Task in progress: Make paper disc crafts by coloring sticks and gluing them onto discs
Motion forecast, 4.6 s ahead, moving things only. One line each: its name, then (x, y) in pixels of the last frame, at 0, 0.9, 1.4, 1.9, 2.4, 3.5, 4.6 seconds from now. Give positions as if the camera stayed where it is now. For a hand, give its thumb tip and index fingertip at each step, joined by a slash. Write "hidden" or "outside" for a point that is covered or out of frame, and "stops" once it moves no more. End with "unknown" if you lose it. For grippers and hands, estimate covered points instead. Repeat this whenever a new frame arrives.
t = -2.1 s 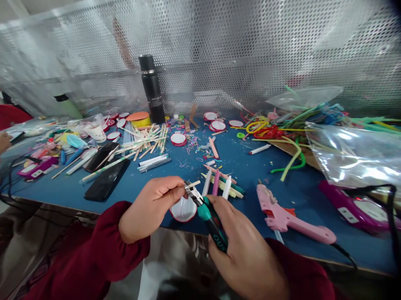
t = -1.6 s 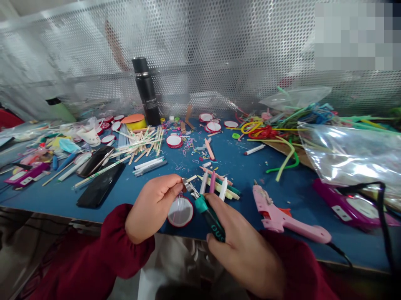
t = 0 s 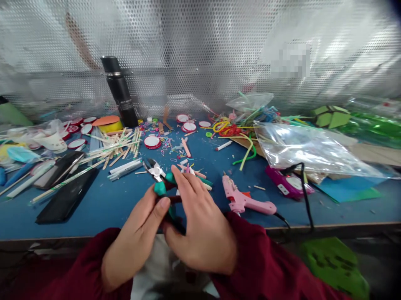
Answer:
green-handled cutting pliers: (164, 183) (162, 146) (176, 135) stops
short wooden stick piece: (259, 187) (259, 187) (259, 187) (230, 195) (186, 206) (156, 196) (166, 191)
left hand: (169, 194)/(176, 185) (160, 143)/(162, 141) (167, 133)/(172, 131) unknown
right hand: (169, 217)/(173, 168) (257, 172)/(251, 185) (263, 183)/(253, 184) (260, 175)/(257, 175) (191, 202)/(195, 206) (254, 206)/(244, 190) unknown

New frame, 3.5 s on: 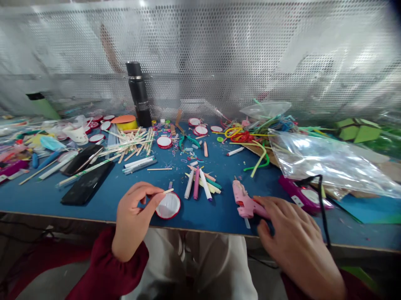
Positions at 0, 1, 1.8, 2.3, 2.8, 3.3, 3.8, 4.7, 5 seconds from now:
short wooden stick piece: (167, 192) (178, 187) (184, 190) stops
pink hot glue gun: (252, 206) hidden (225, 229) (225, 229) (226, 228) (224, 229) (222, 231) stops
left hand: (161, 192)/(163, 195) (169, 188)/(171, 190) (177, 191)/(180, 193) (179, 192)/(181, 193) (177, 191)/(180, 193) stops

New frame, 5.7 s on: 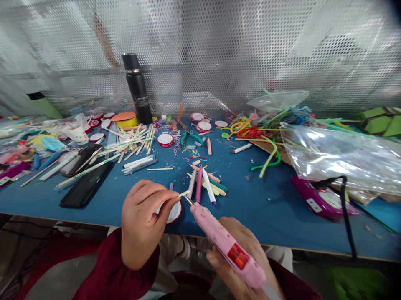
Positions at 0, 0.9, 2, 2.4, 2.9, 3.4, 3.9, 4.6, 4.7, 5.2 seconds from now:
short wooden stick piece: (184, 193) (182, 191) (159, 186) (154, 185) (164, 183) (168, 183) stops
pink hot glue gun: (226, 242) (242, 239) (263, 197) stops
left hand: (175, 195)/(178, 197) (173, 192)/(175, 195) (150, 187)/(153, 189) (145, 186)/(147, 188) (156, 183)/(158, 186) (162, 183)/(163, 186) stops
right hand: (207, 249)/(214, 251) (230, 239)/(231, 235) (164, 234)/(183, 211) (161, 217)/(170, 207) (176, 225)/(182, 214) (176, 224)/(183, 215) (176, 224)/(182, 215) (176, 222)/(181, 212) (176, 223)/(181, 212) unknown

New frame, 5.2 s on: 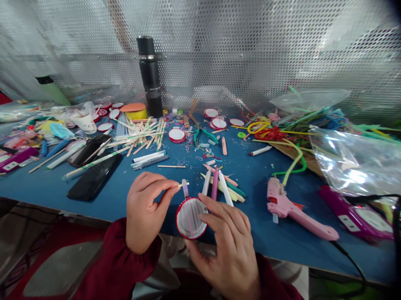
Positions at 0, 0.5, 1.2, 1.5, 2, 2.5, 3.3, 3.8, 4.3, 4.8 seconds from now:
short wooden stick piece: (184, 184) (183, 185) (183, 184) (184, 184) (184, 183) (184, 183) (184, 183) (186, 182) (193, 176) (198, 162)
red-rimmed white paper disc with stick: (192, 218) (192, 218) (191, 218) (192, 218) (192, 217) (192, 216) (192, 216) (193, 215) (199, 210) (203, 194)
left hand: (175, 185)/(178, 187) (175, 184)/(178, 186) (175, 185)/(178, 186) (175, 185)/(178, 184) (166, 185)/(174, 174) (159, 187)/(171, 175) (161, 182)/(173, 172) (162, 177)/(175, 171) (173, 182)/(180, 175) (193, 190)/(193, 194)

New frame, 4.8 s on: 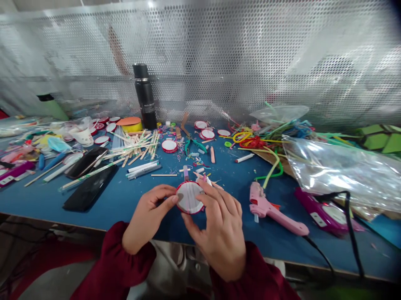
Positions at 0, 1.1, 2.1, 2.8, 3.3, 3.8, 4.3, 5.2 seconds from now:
red-rimmed white paper disc with stick: (190, 197) (183, 192) (183, 191) (182, 188) (183, 182) stops
left hand: (181, 194)/(182, 199) (172, 188)/(175, 193) (174, 189)/(174, 189) (171, 187)/(172, 184) (147, 152)/(170, 153) (147, 156)/(170, 158) stops
right hand: (188, 207)/(195, 197) (203, 220)/(200, 218) (196, 218)/(200, 213) (178, 197)/(188, 177) (181, 189)/(191, 169) (180, 191)/(190, 172) stops

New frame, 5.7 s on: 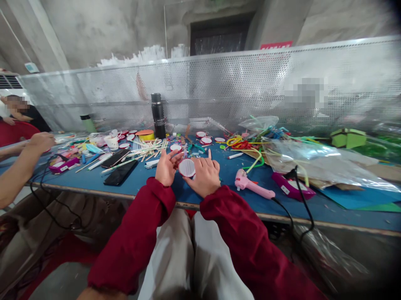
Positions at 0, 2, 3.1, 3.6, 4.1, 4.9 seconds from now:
left hand: (162, 148)/(178, 151) (182, 156)/(178, 153) (178, 157)/(175, 153) stops

